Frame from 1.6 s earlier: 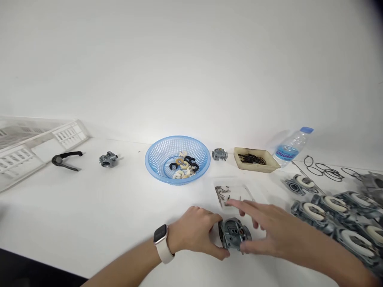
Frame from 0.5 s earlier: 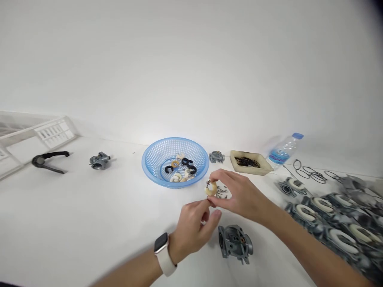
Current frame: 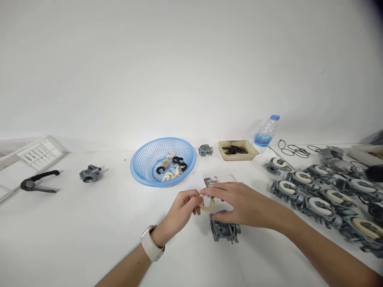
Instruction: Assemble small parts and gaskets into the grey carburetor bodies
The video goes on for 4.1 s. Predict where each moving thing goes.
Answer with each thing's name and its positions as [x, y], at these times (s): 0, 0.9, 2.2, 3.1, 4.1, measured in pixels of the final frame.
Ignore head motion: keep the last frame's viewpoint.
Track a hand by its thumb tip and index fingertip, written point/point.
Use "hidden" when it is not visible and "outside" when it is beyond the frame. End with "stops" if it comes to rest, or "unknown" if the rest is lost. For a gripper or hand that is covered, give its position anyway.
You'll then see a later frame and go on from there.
cream plastic float: [207, 203] [223, 224] stops
left hand: [203, 198]/[202, 210] [220, 235]/[225, 215] [225, 235]/[224, 215] [224, 233]/[226, 216] [223, 232]/[226, 217]
right hand: [214, 213]/[203, 198] [234, 238]/[228, 219] [234, 193]/[228, 193] [229, 213]/[228, 212] [229, 211]/[227, 212]

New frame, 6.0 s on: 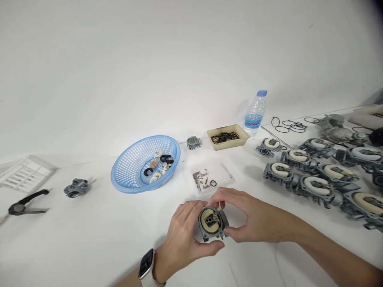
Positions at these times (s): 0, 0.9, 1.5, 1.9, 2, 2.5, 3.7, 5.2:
right hand: [231, 233]/[213, 213] [228, 227]/[212, 216] [229, 230]/[214, 220] [228, 229]/[212, 216] [227, 224]/[212, 211] [225, 223]/[210, 211] [227, 224]/[211, 218] [227, 226]/[211, 221]

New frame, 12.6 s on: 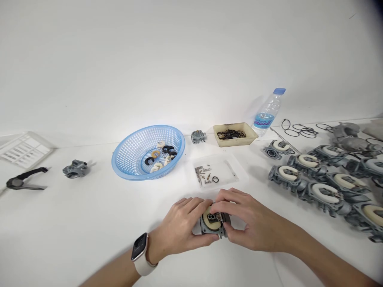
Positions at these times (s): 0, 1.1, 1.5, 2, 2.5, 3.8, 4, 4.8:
right hand: [228, 223]/[213, 219] [228, 224]/[212, 217] [227, 222]/[213, 218] [227, 222]/[211, 216] [227, 221]/[209, 212] stops

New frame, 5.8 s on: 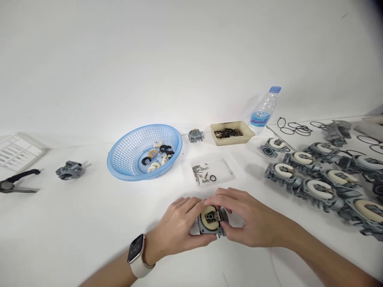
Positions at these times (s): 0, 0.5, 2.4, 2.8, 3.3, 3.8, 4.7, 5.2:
grey carburetor body: [212, 220] [212, 220] [258, 152] [260, 154] stops
cream plastic float: [209, 218] [210, 218] [260, 149] [262, 151] stops
grey carburetor body: [69, 170] [69, 170] [69, 170] [69, 170] [69, 170] [75, 170] [215, 208] [213, 217]
left hand: [216, 238]/[213, 205] [216, 237]/[212, 206] [210, 254]/[210, 214] [206, 243]/[202, 203] [68, 166]/[53, 164] [86, 173]/[78, 171] [207, 222]/[223, 209] [217, 248]/[214, 193]
right hand: [227, 222]/[205, 207] [227, 222]/[205, 208] [266, 158]/[251, 148] [262, 152]/[250, 138] [226, 220]/[214, 219] [223, 215]/[218, 220] [214, 239]/[204, 201] [221, 235]/[208, 202]

